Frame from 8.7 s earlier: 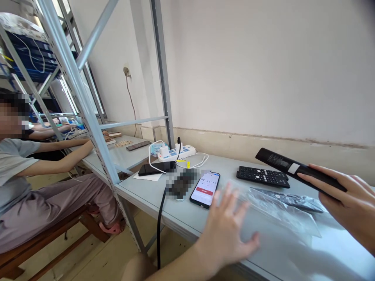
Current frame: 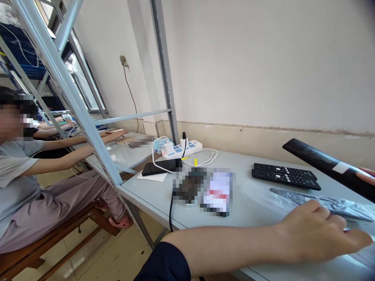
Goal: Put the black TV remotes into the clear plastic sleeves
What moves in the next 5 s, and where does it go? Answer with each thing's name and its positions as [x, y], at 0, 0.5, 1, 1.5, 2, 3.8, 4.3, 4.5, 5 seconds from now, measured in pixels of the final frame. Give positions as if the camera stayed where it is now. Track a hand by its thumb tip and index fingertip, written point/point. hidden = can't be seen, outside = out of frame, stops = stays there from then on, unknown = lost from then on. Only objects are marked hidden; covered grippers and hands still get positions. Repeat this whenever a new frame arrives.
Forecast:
black TV remote: hidden hidden outside outside outside [370, 199] [351, 205] [330, 206] [324, 207]
clear plastic sleeve: [290, 212] [304, 215] [294, 200] [288, 197] [279, 194] [262, 194] [257, 195] [256, 193] [258, 190]
left hand: [341, 226]/[338, 234] [326, 227]/[314, 219] [318, 210]/[313, 211] [325, 209]/[318, 197] [326, 210]/[313, 190] [329, 223]/[301, 197] [320, 216]/[300, 197] [314, 212]/[300, 196] [310, 206]/[305, 191]

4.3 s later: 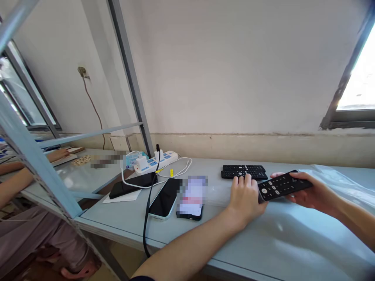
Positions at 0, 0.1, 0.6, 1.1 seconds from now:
black TV remote: [278, 187] [269, 191] [264, 192] [278, 179]
clear plastic sleeve: [224, 194] [224, 192] [225, 189] [246, 186]
left hand: [266, 200]/[253, 188] [262, 198]/[253, 187] [260, 193]/[255, 182] [259, 192]/[255, 175]
right hand: [286, 173]/[268, 177] [280, 183]/[260, 183] [277, 190]/[254, 177] [292, 174]/[280, 169]

